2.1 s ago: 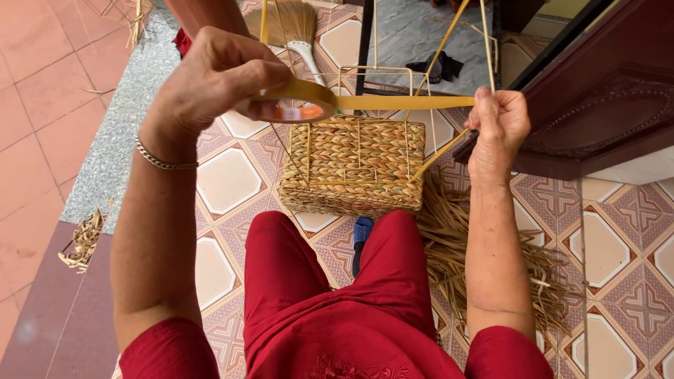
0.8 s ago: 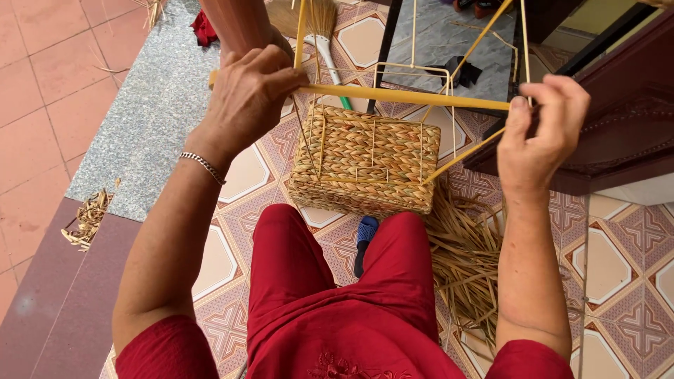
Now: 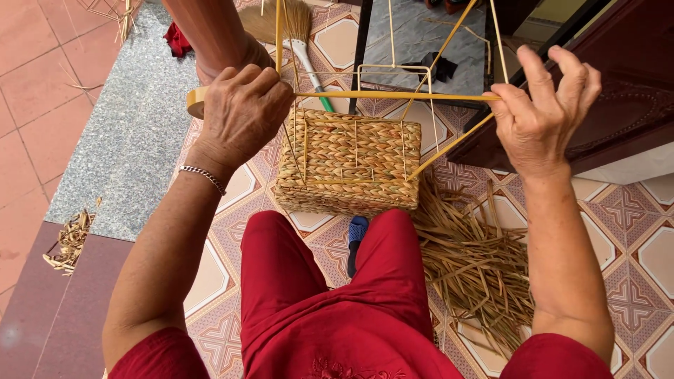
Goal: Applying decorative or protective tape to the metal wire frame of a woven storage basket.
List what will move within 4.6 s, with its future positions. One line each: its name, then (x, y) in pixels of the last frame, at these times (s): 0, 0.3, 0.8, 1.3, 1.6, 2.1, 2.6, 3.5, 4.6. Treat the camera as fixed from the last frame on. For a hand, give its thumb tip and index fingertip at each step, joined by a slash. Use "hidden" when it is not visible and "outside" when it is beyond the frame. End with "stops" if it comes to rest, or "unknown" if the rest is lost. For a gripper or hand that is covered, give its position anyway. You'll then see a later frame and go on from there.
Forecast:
roll of yellow tape: (200, 102) (201, 105) (206, 108) (262, 104) (247, 122) (291, 144) (388, 76) (418, 154) (245, 174)
rectangular wire basket frame: (388, 72) (389, 72) (382, 68) (384, 78) (387, 78) (398, 73) (392, 73) (377, 120) (390, 124)
left hand: (291, 93)/(283, 92) (297, 99)/(283, 97) (292, 102)/(289, 87) (264, 107)/(254, 35) (225, 105)/(239, 109) (285, 118)/(284, 145) (340, 87)/(363, 95) (428, 141)/(422, 147) (277, 162)/(241, 161)
right hand: (483, 96)/(498, 85) (391, 102)/(393, 89) (353, 95)/(374, 85) (286, 99)/(295, 94) (281, 99)/(302, 100) (296, 77)/(317, 87) outside/(518, 2) (503, 136)/(502, 139) (509, 137)/(509, 142)

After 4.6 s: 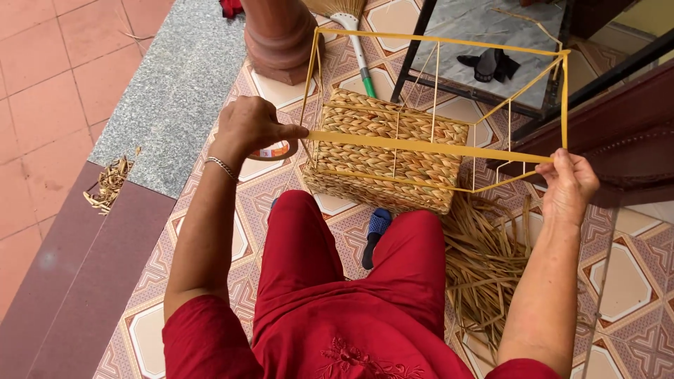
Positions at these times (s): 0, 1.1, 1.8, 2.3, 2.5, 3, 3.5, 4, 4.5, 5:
roll of yellow tape: (272, 148) (240, 131) (244, 135) (251, 135) (250, 132) (251, 115) (255, 107) (258, 106) (305, 126) (287, 155)
rectangular wire basket frame: (432, 116) (416, 113) (425, 109) (427, 111) (424, 111) (425, 91) (419, 89) (432, 79) (457, 99) (457, 99)
black-handled scissors: hidden hidden hidden hidden hidden hidden outside outside (436, 95) (328, 188)
left hand: (306, 140)/(269, 134) (302, 133)/(299, 135) (306, 135)/(306, 133) (315, 137)/(308, 134) (306, 133)/(315, 130) (309, 128)/(309, 123) (306, 125)/(306, 116) (317, 116)/(316, 113) (310, 115)/(312, 97) (312, 132)/(308, 130)
right hand: (560, 149)/(559, 154) (450, 148)/(456, 144) (471, 152)/(484, 132) (366, 130)/(374, 142) (334, 129)/(342, 134) outside outside outside (474, 218)/(430, 163) (369, 222)/(353, 210)

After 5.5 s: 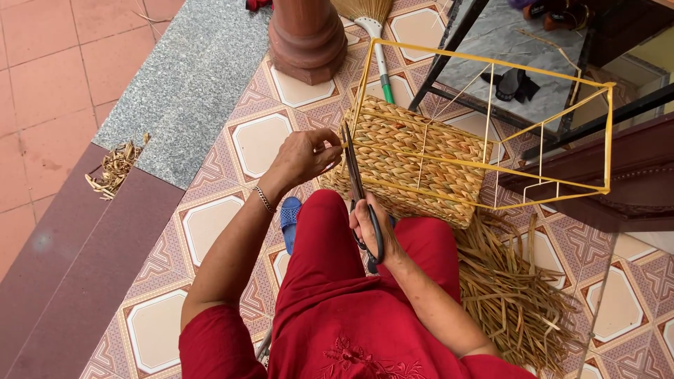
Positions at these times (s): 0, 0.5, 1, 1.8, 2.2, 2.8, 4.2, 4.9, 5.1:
roll of yellow tape: (326, 156) (319, 168) hidden hidden hidden (495, 163) (389, 220) (474, 239) (522, 239)
rectangular wire basket frame: (476, 128) (476, 128) (485, 117) (523, 107) (520, 109) (539, 106) (565, 130) (574, 136) (574, 136)
black-handled scissors: (360, 196) (388, 211) (439, 208) (404, 144) (415, 158) stops
left hand: (340, 151)/(336, 149) (334, 165)/(330, 164) (365, 157)/(361, 154) (397, 165)/(398, 160) (433, 168)/(434, 164) (528, 137)/(529, 136) (400, 210)/(397, 211) (482, 234)/(486, 230) (508, 243)/(519, 234)
right hand: (363, 201)/(348, 197) (372, 228)/(377, 209) (430, 228)/(438, 206) (404, 165)/(393, 144) (394, 169)/(392, 169) (415, 208)/(412, 205) (632, 190)/(611, 192) (650, 240)/(671, 220) (542, 254)/(556, 245)

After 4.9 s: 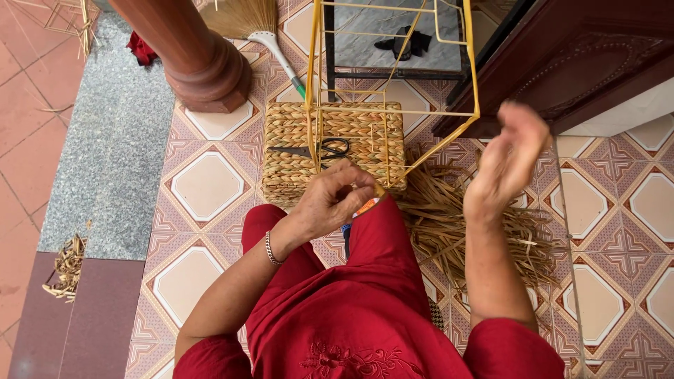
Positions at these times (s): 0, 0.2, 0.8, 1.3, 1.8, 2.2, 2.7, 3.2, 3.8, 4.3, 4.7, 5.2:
roll of yellow tape: (365, 200) (400, 182) (410, 180) (417, 150) (399, 150) (305, 137) (262, 140) (224, 142) (257, 144) (261, 127) (256, 120) (223, 110)
rectangular wire basket frame: (388, 79) (388, 79) (388, 79) (390, 62) (380, 61) (388, 64) (383, 62) (389, 62) (370, 49) (380, 68) (378, 47) (352, 23)
black-handled scissors: (314, 151) (314, 151) (314, 151) (314, 151) (314, 151) (314, 151) (314, 151) (314, 151) hidden hidden hidden (330, 162)
left hand: (369, 193)/(373, 187) (391, 191)/(396, 179) (407, 217)/(412, 154) (415, 170)/(415, 119) (390, 166)/(390, 129) (325, 133)/(307, 122) (313, 110)/(271, 107) (308, 113)/(314, 110) (344, 132)/(343, 124) (361, 122)/(346, 125) (353, 116)/(338, 117) (313, 87)/(295, 88)
right hand: (493, 139)/(503, 114) (420, 188)/(426, 175) (453, 155)/(456, 162) (468, 113)/(473, 124) (465, 112)/(485, 104) (469, 114)/(484, 114) (467, 117)/(478, 116) (455, 121)/(452, 113) (480, 66)/(474, 66) (435, 135)/(443, 134) (326, 153)/(330, 139) (342, 165)/(336, 156)

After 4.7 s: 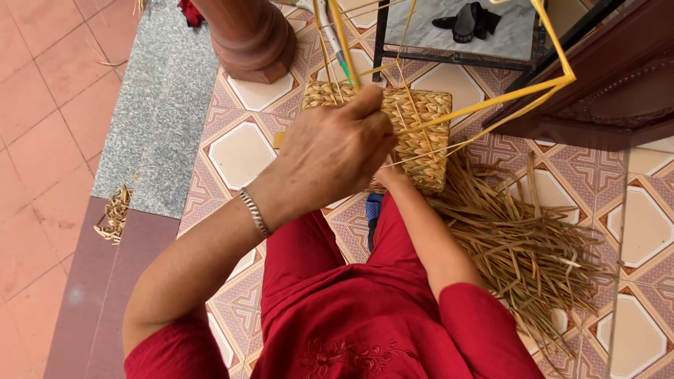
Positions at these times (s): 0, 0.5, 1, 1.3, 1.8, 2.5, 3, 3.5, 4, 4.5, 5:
roll of yellow tape: (281, 139) (244, 130) (198, 118) (274, 167) (350, 207) (405, 189) (404, 204) (397, 209) (359, 200) (288, 185) (284, 200)
rectangular wire basket frame: (437, 63) (409, 32) (377, 53) (399, 61) (448, 76) (434, 81) stops
black-handled scissors: hidden (360, 156) (384, 153) (414, 197) (524, 319) outside outside outside outside (311, 181) (315, 150)
left hand: (394, 144)/(375, 143) (350, 109)/(329, 108) (307, 80)/(293, 102) (376, 153)/(361, 157) (462, 215)/(459, 184) (417, 203)/(417, 182) (418, 213)/(414, 204) (419, 212)/(420, 202) (366, 193)/(371, 190) (281, 187)/(284, 188) (283, 203)/(286, 203)
right hand: (357, 148)/(363, 133) (372, 160)/(367, 149) (398, 150)/(399, 139) (432, 211)/(425, 188) (536, 333)/(507, 280) (549, 367)/(491, 260) (560, 376)/(497, 264) (519, 333)/(491, 248) (462, 316)/(451, 253) (338, 191)/(340, 169) (339, 171)/(345, 159)

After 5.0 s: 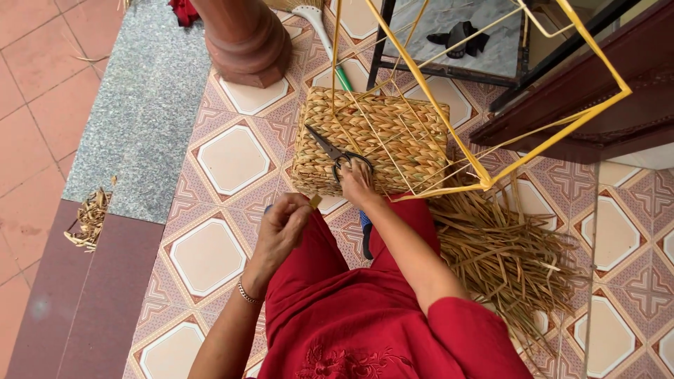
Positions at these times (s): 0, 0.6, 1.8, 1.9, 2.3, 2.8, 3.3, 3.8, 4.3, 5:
roll of yellow tape: (307, 205) (427, 215) (311, 158) (304, 158) (368, 197) (391, 184) (391, 143) (388, 142) (362, 151) (291, 166)
rectangular wire basket frame: (469, 89) (467, 97) (379, 147) (378, 143) (376, 146) (376, 146) (372, 139) stops
black-handled scissors: (340, 156) (372, 198) stops
left hand: (306, 208)/(308, 208) (426, 221)/(425, 219) (301, 111)/(301, 115) (293, 112)/(295, 116) (386, 162)/(386, 163) (405, 187)/(398, 156) (398, 140)/(392, 115) (389, 132)/(383, 119) (380, 137)/(369, 121) (324, 147)/(283, 148)
right hand: (345, 174)/(351, 163) (484, 152)/(490, 139) (441, 147)/(439, 128) (444, 142)/(440, 124) (428, 163)/(423, 155) (421, 170)/(426, 170) (439, 116)/(441, 118) (433, 118)/(445, 110) (435, 118)/(449, 113) (432, 119)/(444, 119)

